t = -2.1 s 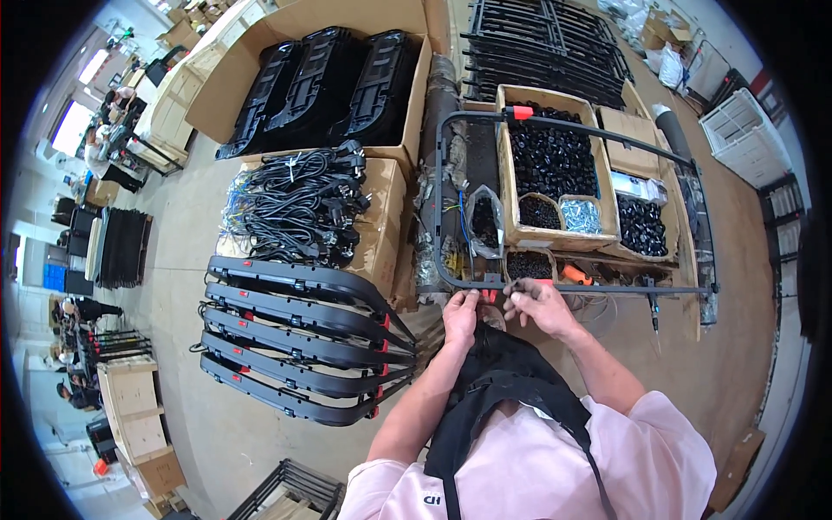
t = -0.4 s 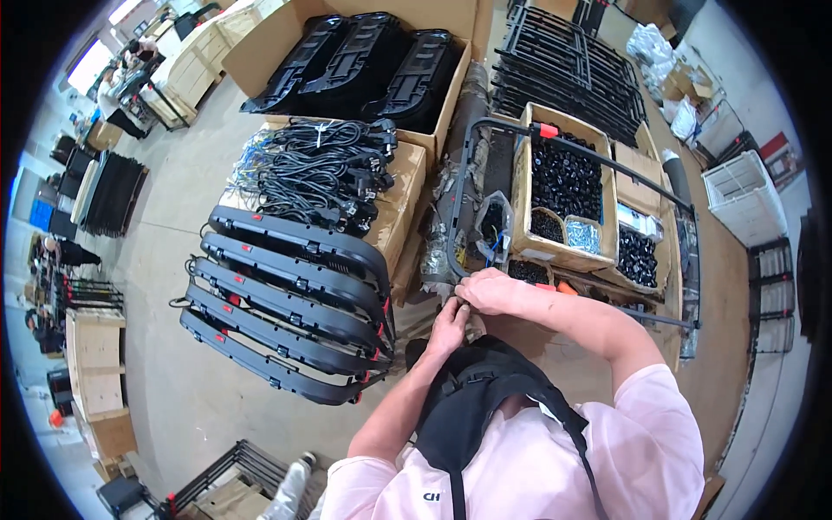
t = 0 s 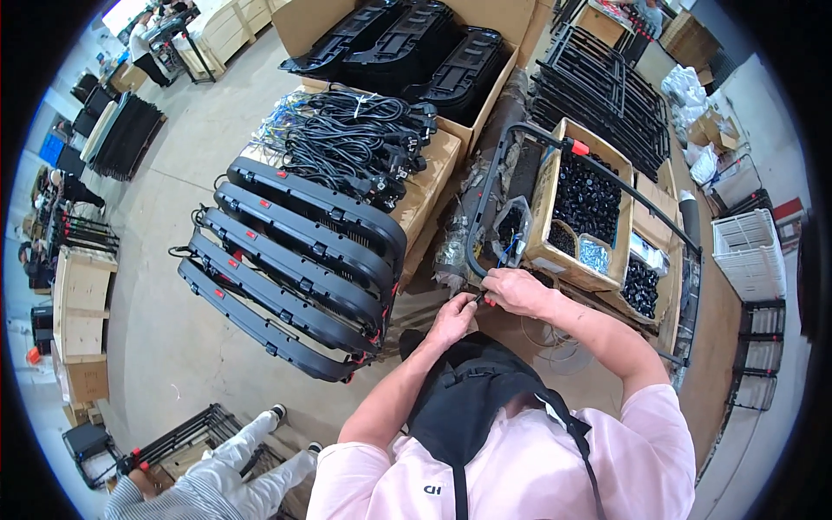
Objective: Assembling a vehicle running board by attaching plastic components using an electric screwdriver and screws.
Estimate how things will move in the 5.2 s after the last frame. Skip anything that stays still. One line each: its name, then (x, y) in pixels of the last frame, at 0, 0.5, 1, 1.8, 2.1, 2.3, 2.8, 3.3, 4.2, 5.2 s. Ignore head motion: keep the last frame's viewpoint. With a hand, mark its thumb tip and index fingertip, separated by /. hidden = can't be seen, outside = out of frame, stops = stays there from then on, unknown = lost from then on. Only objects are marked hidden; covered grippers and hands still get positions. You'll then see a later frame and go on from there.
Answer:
red-handled pliers: hidden hidden hidden hidden (483, 300) (498, 332) (500, 325) (503, 328) (493, 326) (484, 315)
black power cord with colored wire ends: (477, 298) (472, 297) (474, 295) (486, 295) (471, 296) (479, 298) (476, 294) (478, 288) (506, 250) (502, 242)
left hand: (473, 304)/(476, 303) (473, 303)/(476, 305) (474, 300)/(478, 304) (469, 308)/(472, 314) (463, 305)/(468, 313) (474, 301)/(478, 308) (470, 298)/(472, 307) (467, 292)/(468, 298) (504, 258)/(494, 252) (504, 250)/(490, 249)
right hand: (492, 298)/(492, 291) (487, 301)/(481, 295) (486, 300)/(486, 296) (485, 287)/(501, 284) (471, 310)/(469, 323) (481, 348)/(489, 335) (484, 347)/(496, 318) (481, 344)/(500, 309) (472, 339)/(494, 302) (464, 333)/(493, 298)

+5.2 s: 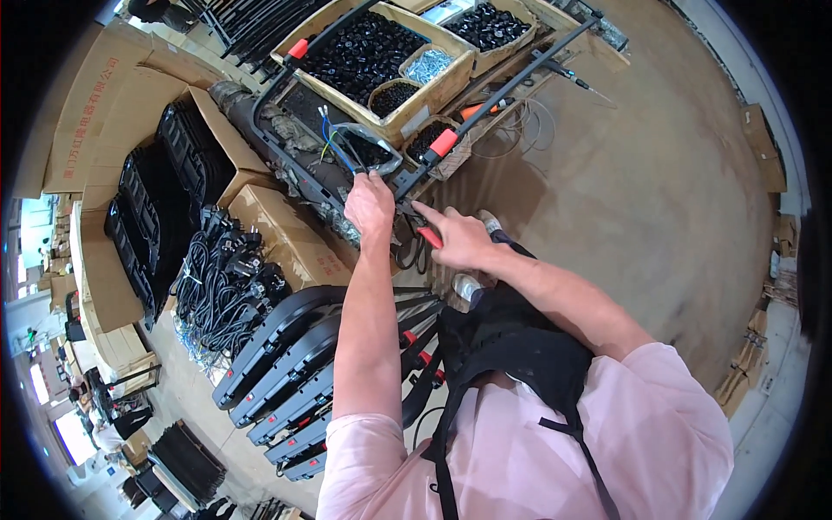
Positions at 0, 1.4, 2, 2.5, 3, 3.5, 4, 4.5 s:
black vented plastic cover: (146, 208) (146, 208) (141, 199) (173, 142) (322, 144) (317, 147) stops
red-handled pliers: (425, 233) (419, 183) stops
black power cord with colored wire ends: (364, 173) (376, 192) (432, 248) stops
left hand: (374, 172)/(370, 185) (372, 183)/(367, 193) (172, 231)/(157, 238) (211, 197)/(204, 205) (366, 208)/(335, 216) (357, 212)/(336, 212) (457, 153)/(443, 145) (460, 152)/(441, 146)
right hand: (443, 251)/(419, 205) (426, 215)/(428, 214) (508, 169)/(505, 168) (379, 106)/(374, 100) (349, 155)/(355, 148) (377, 130)/(379, 123) (493, 141)/(494, 150) (472, 106)/(476, 113)

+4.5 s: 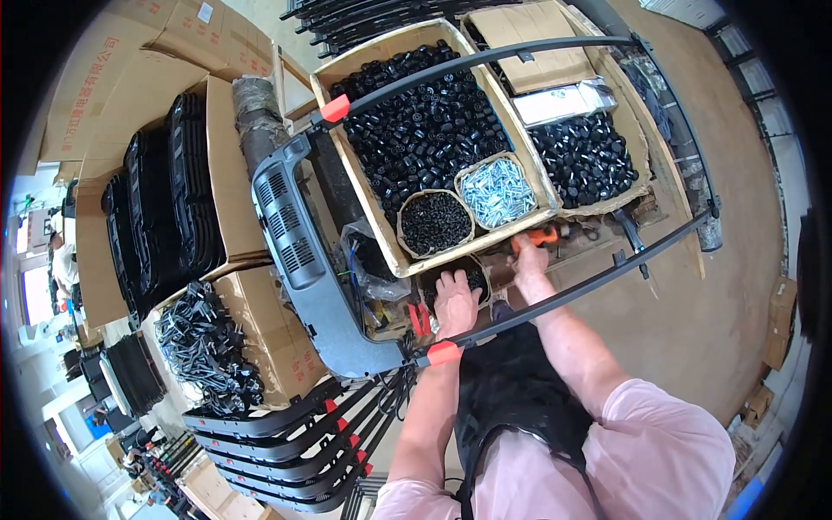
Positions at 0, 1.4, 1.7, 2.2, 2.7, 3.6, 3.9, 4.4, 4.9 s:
orange power screwdriver: (537, 238) (565, 375) (569, 363) (469, 406) (361, 365) (240, 276) (235, 272) (236, 277) (248, 278)
handful of small black screws: hidden (458, 283) (447, 307) (421, 362) (374, 331) (313, 322) hidden hidden hidden
left hand: (476, 289)/(460, 275) (441, 266)/(455, 266) (442, 296)/(458, 301) (390, 339)/(411, 333) (343, 308)/(359, 302) (294, 304)/(301, 292) (293, 296)/(295, 285) (314, 291)/(305, 280) (304, 306)/(319, 296)
right hand: (518, 231)/(519, 238) (548, 371)/(546, 342) (536, 364)/(529, 318) (460, 387)/(437, 341) (376, 358)/(357, 312) (257, 293)/(242, 253) (251, 292)/(241, 254) (256, 295)/(244, 262) (269, 294)/(258, 271)

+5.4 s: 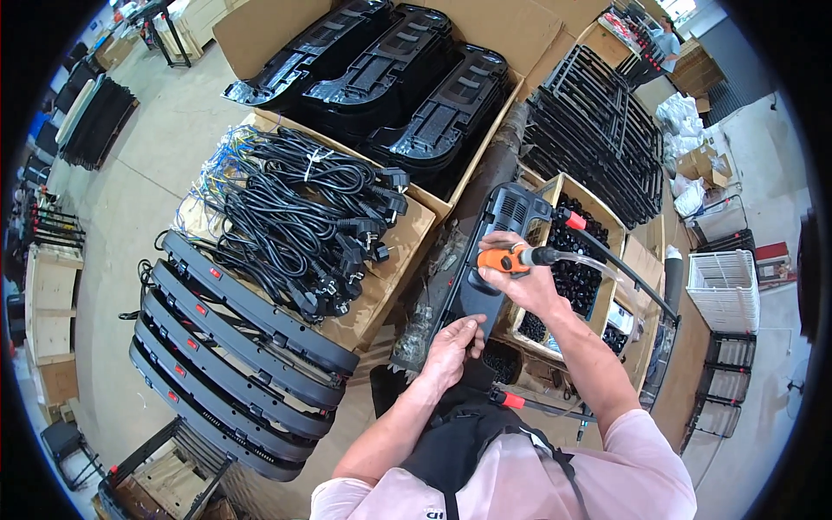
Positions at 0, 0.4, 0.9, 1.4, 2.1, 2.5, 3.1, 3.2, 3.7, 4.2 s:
orange power screwdriver: (510, 259) (569, 357) (580, 411) (579, 420) (551, 422) (541, 420) (517, 414) (518, 411) (533, 415) (525, 423)
handful of small black screws: (472, 344) (475, 358) (497, 407) (487, 418) hidden hidden hidden hidden (449, 408) (456, 404)
left hand: (474, 322)/(485, 323) (471, 331)/(482, 334) (494, 382)/(505, 382) (485, 397)/(498, 401) (479, 362)/(474, 356) (476, 363)/(471, 357) (465, 357)/(471, 365) (452, 367)/(463, 374) (451, 384)/(460, 386) (452, 376)/(463, 380)
right hand: (488, 279)/(489, 252) (541, 368)/(553, 335) (554, 421)/(565, 394) (553, 426)/(568, 400) (526, 426)/(539, 400) (517, 424)/(526, 400) (499, 420)/(503, 401) (500, 419)/(503, 399) (505, 422)/(510, 398) (498, 430)/(506, 405)

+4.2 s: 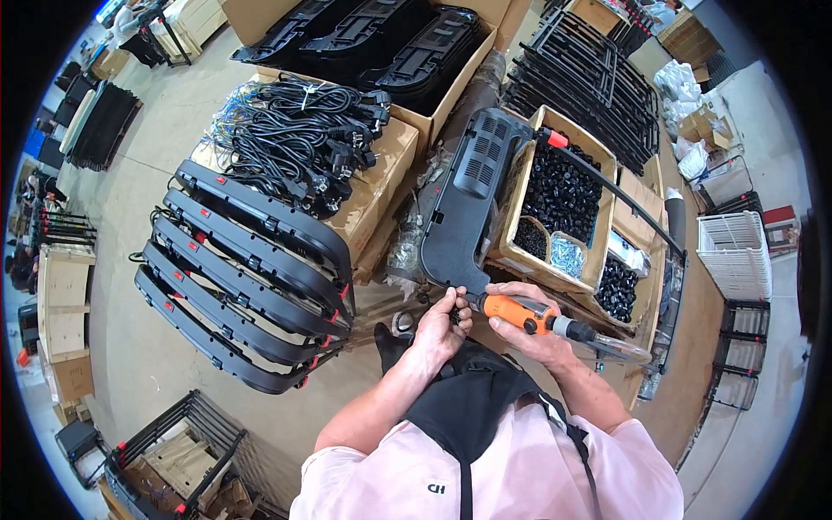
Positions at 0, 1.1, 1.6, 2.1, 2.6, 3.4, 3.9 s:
orange power screwdriver: (524, 315) (483, 293) (512, 279) (509, 254) (475, 224) (457, 221) (541, 210)
handful of small black screws: (455, 318) (450, 329) (442, 294) (447, 280) (458, 289) (449, 294) (459, 263)
left hand: (449, 288)/(461, 292) (448, 306)/(463, 312) (435, 265)/(447, 272) (436, 249)/(450, 255) (448, 263)/(466, 267) (447, 268)/(463, 269) (457, 239)/(464, 241)
right hand: (496, 325)/(501, 291) (462, 304)/(460, 278) (479, 290)/(486, 254) (480, 267)/(483, 232) (450, 241)/(451, 208) (437, 241)/(433, 217) (508, 223)/(512, 190)

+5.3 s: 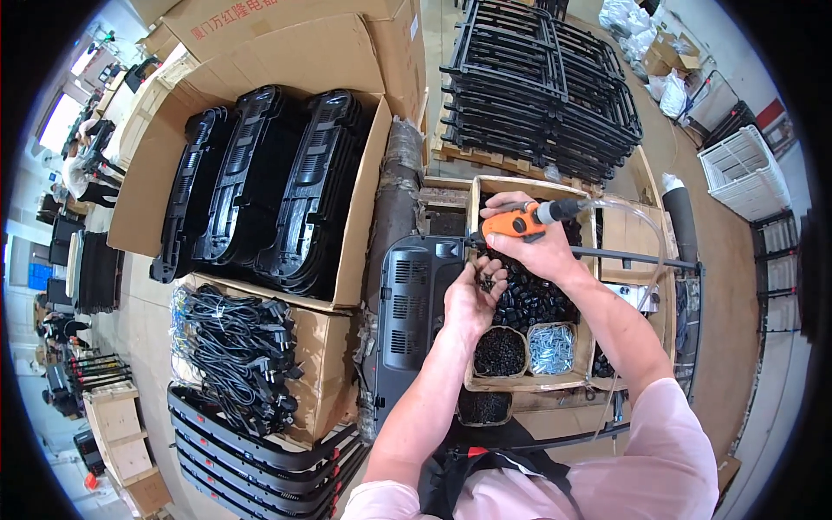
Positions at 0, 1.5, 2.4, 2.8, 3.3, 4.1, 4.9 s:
orange power screwdriver: (519, 221) (491, 208) (443, 202) (438, 203) (453, 218) (424, 244) (394, 242)
handful of small black screws: (485, 281) (456, 263) (468, 290) (462, 299) (435, 287) (422, 281) (454, 351)
left hand: (465, 260)/(484, 260) (435, 243)/(448, 244) (455, 269)/(472, 263) (452, 275)/(467, 273) (413, 264)/(426, 263) (397, 269)/(410, 259) (435, 332)/(449, 329)
right hand: (492, 242)/(491, 206) (465, 239)/(460, 204) (426, 230)/(420, 204) (423, 235)/(419, 216) (427, 247)/(420, 209) (400, 271)/(393, 233) (379, 272)/(377, 254)

